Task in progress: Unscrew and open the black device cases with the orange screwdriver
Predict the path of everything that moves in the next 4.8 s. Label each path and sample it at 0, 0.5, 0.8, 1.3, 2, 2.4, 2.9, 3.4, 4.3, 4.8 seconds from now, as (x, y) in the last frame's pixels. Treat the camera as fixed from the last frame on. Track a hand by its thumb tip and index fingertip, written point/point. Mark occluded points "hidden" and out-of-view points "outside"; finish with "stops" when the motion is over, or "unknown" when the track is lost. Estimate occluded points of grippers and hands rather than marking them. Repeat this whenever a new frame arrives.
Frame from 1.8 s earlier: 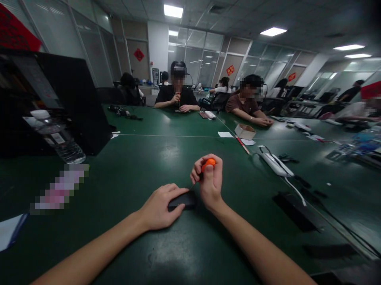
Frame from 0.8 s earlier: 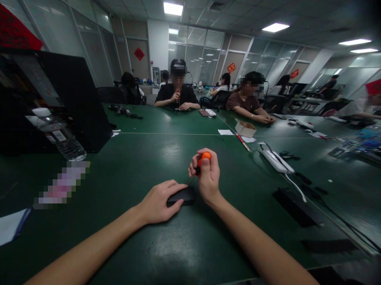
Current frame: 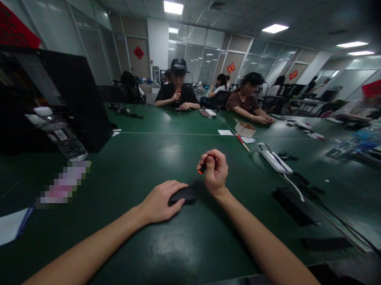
orange and black screwdriver: (202, 168) (203, 167) (202, 169) (202, 167) (203, 166) (202, 166) (199, 165) (196, 163) (197, 169) (191, 172)
right hand: (208, 159)/(206, 155) (209, 157)/(207, 154) (208, 158)/(207, 154) (207, 156)/(206, 151) (209, 154)/(207, 149) (208, 158)/(207, 151) (199, 163)/(196, 153) (194, 167)/(195, 148) (189, 177)/(198, 152) (187, 182)/(190, 157)

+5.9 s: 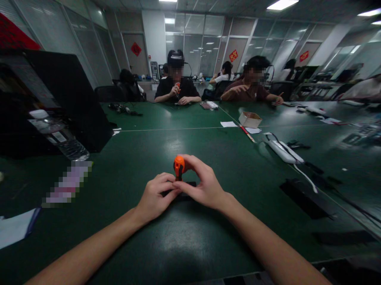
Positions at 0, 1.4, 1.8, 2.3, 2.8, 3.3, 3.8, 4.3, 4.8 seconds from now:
orange and black screwdriver: (179, 170) (224, 165) (218, 170) (217, 172) (225, 165) (228, 164) (219, 168) stops
left hand: (180, 189)/(182, 191) (195, 197)/(192, 184) stops
right hand: (175, 184)/(176, 156) (221, 162)/(234, 148) (216, 166)/(226, 152) (218, 167)/(227, 153) (225, 160)/(235, 148) (227, 158)/(237, 147) (220, 162)/(230, 150) stops

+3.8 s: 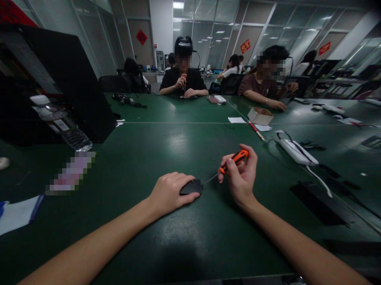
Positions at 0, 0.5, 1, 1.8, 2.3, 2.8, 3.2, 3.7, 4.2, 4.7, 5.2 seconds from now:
orange and black screwdriver: (227, 165) (225, 166) (226, 166) (217, 169) (207, 174) (225, 165) (224, 167) (229, 169) (228, 169) (228, 187) (220, 165)
right hand: (229, 159)/(240, 146) (227, 160)/(237, 148) (226, 159)/(238, 148) (213, 161)/(219, 154) (205, 165)/(209, 162) (221, 159)/(231, 146) (222, 160)/(234, 147) (228, 164)/(244, 150) (227, 163)/(242, 149) (222, 187)/(249, 186) (216, 158)/(224, 151)

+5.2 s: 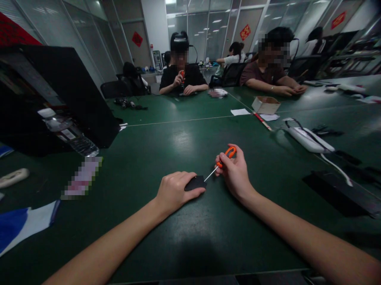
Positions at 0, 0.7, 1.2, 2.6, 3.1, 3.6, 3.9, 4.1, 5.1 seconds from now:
orange and black screwdriver: (223, 161) (216, 161) (209, 176) (211, 175) (211, 175) (211, 175) (211, 174) (219, 162) (194, 166)
black case base with green circuit board: (193, 187) (188, 188) (188, 189) (190, 188) (190, 188) (190, 188) (190, 188) (190, 188) (184, 187)
flat black case lid: (193, 183) (187, 182) stops
left hand: (204, 190)/(196, 177) (188, 190)/(190, 177) (187, 190)/(189, 176) (187, 190)/(189, 172) (187, 191)/(189, 170) (186, 190)/(188, 171) (187, 190)/(188, 175) (186, 192)/(187, 171) (187, 189)/(182, 174)
right hand: (218, 154)/(227, 146) (217, 153)/(221, 152) (206, 181)/(207, 179) (206, 177)/(210, 180) (205, 177)/(211, 180) (206, 177)/(212, 181) (207, 178)/(212, 180) (214, 166)/(220, 169) (198, 194)/(193, 177)

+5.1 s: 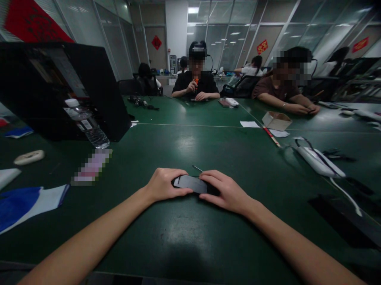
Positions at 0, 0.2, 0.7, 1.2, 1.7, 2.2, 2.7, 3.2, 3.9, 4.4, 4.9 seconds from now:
flat black case lid: (190, 184) (192, 183) (191, 184) (193, 183) (193, 184) (191, 180) (192, 174) stops
left hand: (191, 192)/(188, 176) (191, 192)/(188, 175) (189, 193)/(189, 177) (179, 188)/(183, 176) (179, 189)/(182, 176) (179, 180)/(182, 177) (177, 173)/(173, 183) (177, 170)/(173, 181) (178, 172)/(172, 182) (178, 172)/(171, 183) (179, 176)/(179, 180)
right hand: (202, 198)/(199, 181) (202, 196)/(199, 179) (203, 194)/(199, 180) (202, 192)/(198, 180) (202, 192)/(199, 179) (206, 185)/(200, 179) (208, 179)/(206, 184) (208, 178)/(204, 177) (207, 179)/(203, 173) (208, 179)/(206, 180) (207, 180)/(206, 183)

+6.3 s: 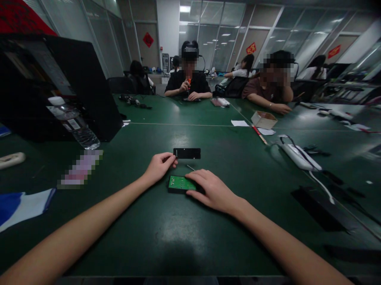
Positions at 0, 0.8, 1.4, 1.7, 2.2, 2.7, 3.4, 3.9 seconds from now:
black case base with green circuit board: (182, 184) (242, 171) (278, 164) stops
flat black case lid: (187, 153) (187, 154) (190, 157) (197, 167) (196, 181) (279, 157) stops
left hand: (177, 157)/(177, 163) (176, 158)/(177, 164) (178, 160)/(179, 167) (183, 167)/(184, 173) (185, 176)/(192, 174) (178, 161)/(181, 158) (174, 157)/(177, 157) (176, 158)/(179, 159)

